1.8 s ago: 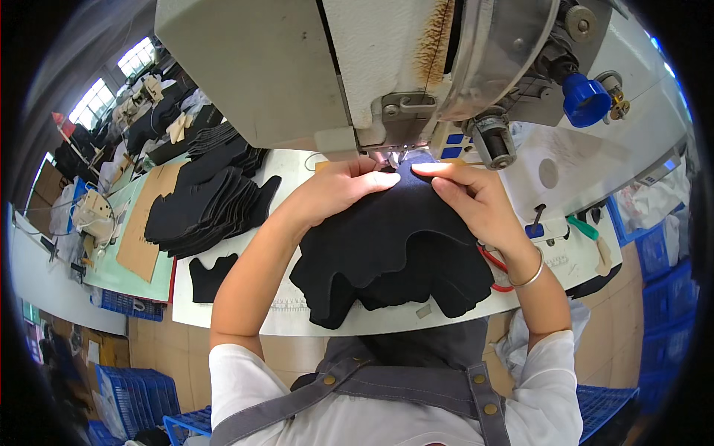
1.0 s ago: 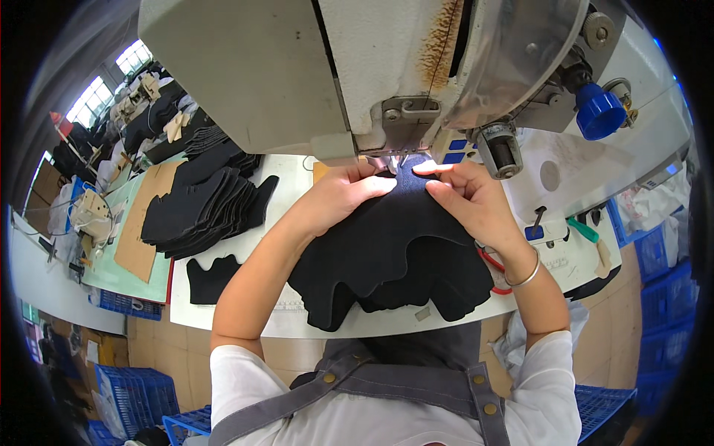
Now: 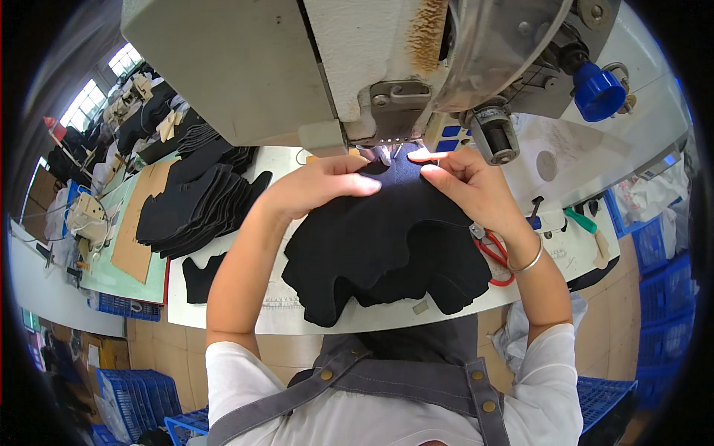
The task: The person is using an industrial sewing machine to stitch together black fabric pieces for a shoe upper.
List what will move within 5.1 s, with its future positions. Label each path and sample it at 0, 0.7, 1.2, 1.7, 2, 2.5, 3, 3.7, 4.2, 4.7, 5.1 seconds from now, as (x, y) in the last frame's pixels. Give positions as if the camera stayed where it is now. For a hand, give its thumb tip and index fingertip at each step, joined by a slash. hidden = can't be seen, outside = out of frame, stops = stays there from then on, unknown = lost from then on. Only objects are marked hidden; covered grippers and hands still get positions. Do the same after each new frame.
black fabric shoe upper piece: (366, 223) (369, 225) (382, 227) (399, 212) (397, 204) (399, 190) (409, 175) (412, 168) (409, 159) (410, 155) (337, 129)
left hand: (376, 185)/(379, 176) (376, 189)/(383, 180) (382, 177)/(387, 168) (371, 223)/(375, 225) (374, 210)/(376, 213) (372, 179)/(366, 194) (364, 166)/(368, 168) (369, 167)/(373, 183) (366, 158)/(371, 177) (368, 153)/(376, 163) (384, 146)/(390, 168)
right hand: (429, 174)/(432, 178) (459, 230)/(456, 203) (422, 286)/(417, 239) (432, 284)/(423, 242) (436, 266)/(428, 224) (439, 227)/(426, 193) (447, 174)/(434, 161) (448, 132)/(447, 134) (428, 118)/(429, 117) (434, 125)/(435, 122) (462, 132)/(460, 126)

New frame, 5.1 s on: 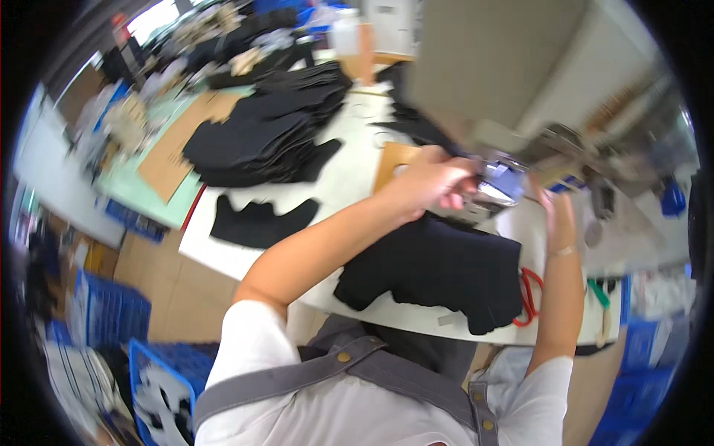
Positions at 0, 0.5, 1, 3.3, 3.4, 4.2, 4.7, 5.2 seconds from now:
black fabric shoe upper piece: (430, 128) (441, 107) (218, 140) (271, 120) stops
black fabric shoe upper piece: (433, 265) (433, 265) (433, 265) (428, 229) (425, 228) (422, 230) (428, 234) (453, 231)
left hand: (478, 162)/(473, 184) (480, 138)/(481, 146) (215, 143)/(230, 162) (474, 184)/(466, 190) (476, 184)/(469, 186) (453, 201)/(461, 188) (463, 192)/(467, 188) (455, 210)/(456, 216)
right hand: (528, 174)/(527, 169) (550, 169)/(547, 162) (549, 238)/(547, 222) (504, 192)/(514, 219) (503, 191)/(515, 219) (513, 222)/(529, 199) (497, 275)/(510, 245) (458, 309)/(471, 265)

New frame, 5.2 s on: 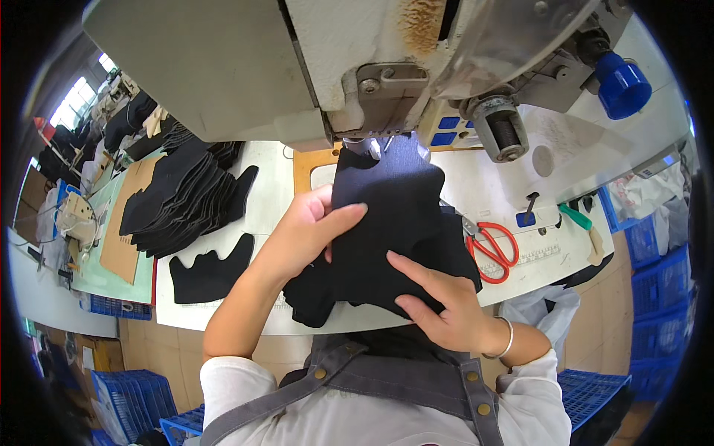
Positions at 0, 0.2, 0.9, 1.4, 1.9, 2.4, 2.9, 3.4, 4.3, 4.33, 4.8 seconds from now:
black fabric shoe upper piece: (387, 214) (389, 211) (387, 190) (392, 179) (406, 169) (397, 159) (398, 149) (395, 150) (288, 217) (290, 221) (316, 234)
left hand: (359, 201)/(367, 205) (357, 228)/(351, 243) (354, 186)/(349, 205) (353, 164)/(356, 177) (358, 167)/(361, 170) (350, 156)/(359, 164) (349, 144)/(357, 162) (355, 146)/(362, 158) (320, 187)/(324, 186) (318, 192)/(322, 191) (306, 173)/(312, 170)
right hand: (403, 300)/(394, 253) (423, 291)/(415, 250) (430, 237)/(415, 205) (434, 188)/(417, 168) (445, 140)/(432, 134) (438, 107)/(427, 103) (429, 92)/(424, 83) (450, 119)/(452, 101) (465, 253)/(473, 215) (472, 253)/(480, 217) (495, 264)/(499, 232)

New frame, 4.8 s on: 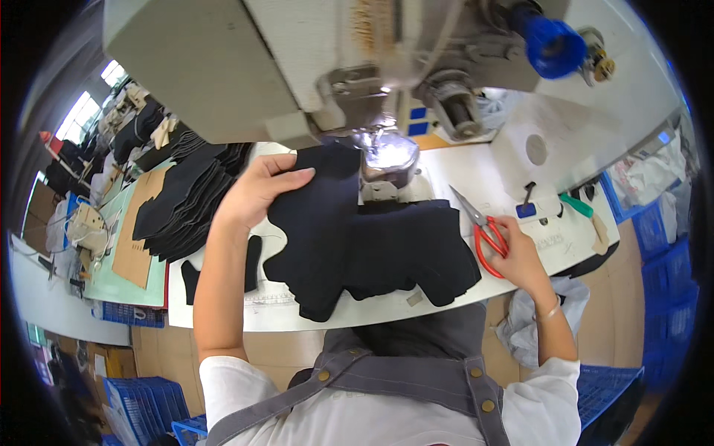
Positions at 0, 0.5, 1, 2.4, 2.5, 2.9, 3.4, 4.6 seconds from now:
black fabric shoe upper piece: (318, 229) (274, 233) (291, 240) (219, 255) (211, 268) (193, 259) stops
red-handled scissors: (483, 227) (457, 258) (406, 226) (480, 228) (482, 259) stops
left hand: (308, 173)/(313, 170) (304, 203)/(304, 209) (317, 217)/(297, 225) (221, 255)/(224, 247) (221, 257)/(225, 249) (234, 243)/(240, 231) (219, 176)/(224, 141) outside
right hand: (497, 256)/(499, 224) (460, 275)/(437, 265) (404, 224)/(397, 250) (490, 236)/(499, 216) (487, 218)/(492, 196) (391, 159)/(389, 146) (389, 156)/(390, 148) (382, 161)/(393, 161)

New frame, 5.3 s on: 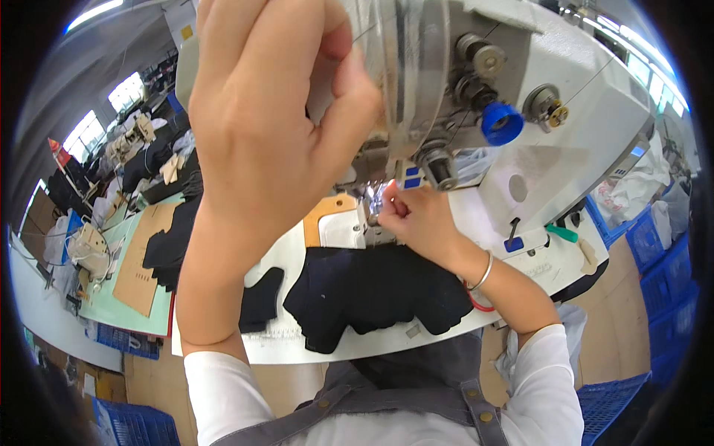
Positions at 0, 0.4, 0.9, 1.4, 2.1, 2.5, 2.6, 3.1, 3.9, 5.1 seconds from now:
black fabric shoe upper piece: (376, 290) (397, 285) (390, 278) (358, 263) (357, 257) (350, 263) (350, 259) (360, 265) (385, 247) (393, 221)
left hand: (343, 76)/(332, 74) (387, 290)/(391, 261) (395, 255)/(390, 232) (374, 210)/(371, 222) (371, 212)/(368, 215) (356, 236)/(369, 222) (357, 228)/(367, 212) (362, 217)/(366, 208) (366, 258)/(366, 263) (356, 209)/(359, 220)
right hand: (386, 206)/(398, 210) (438, 267)/(439, 236) (423, 252)/(430, 231) (408, 214)/(402, 201) (405, 211)/(412, 214) (410, 209)/(411, 202) (416, 206)/(416, 198) (433, 207)/(432, 189) (414, 303)/(405, 263) (421, 219)/(410, 203)

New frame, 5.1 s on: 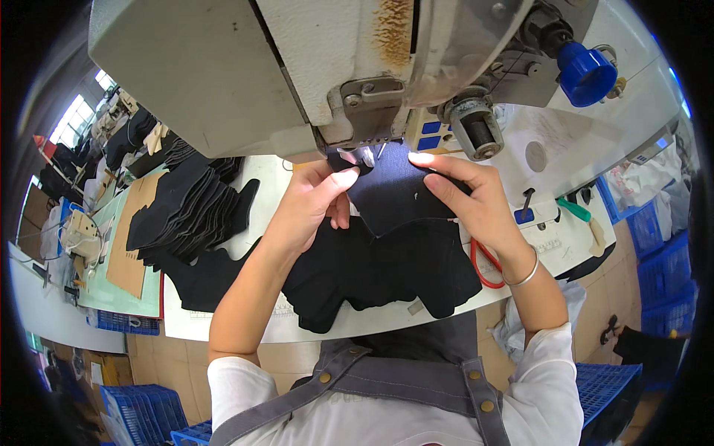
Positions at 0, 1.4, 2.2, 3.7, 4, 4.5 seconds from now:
black fabric shoe upper piece: (396, 184) (381, 155) (389, 150) (164, 205) stops
black fabric shoe upper piece: (382, 268) (382, 268) (382, 268) (344, 231) (343, 228) (355, 231)
left hand: (351, 169)/(354, 181) (335, 152)/(348, 163) (339, 146)/(353, 156) (370, 189)/(360, 189) (374, 170)/(366, 173) (372, 174)/(368, 182)
right hand: (429, 182)/(416, 162) (405, 101)/(391, 104) (442, 253)/(445, 217) (406, 191)/(410, 169) (407, 170)/(413, 170) (406, 168)/(410, 165)

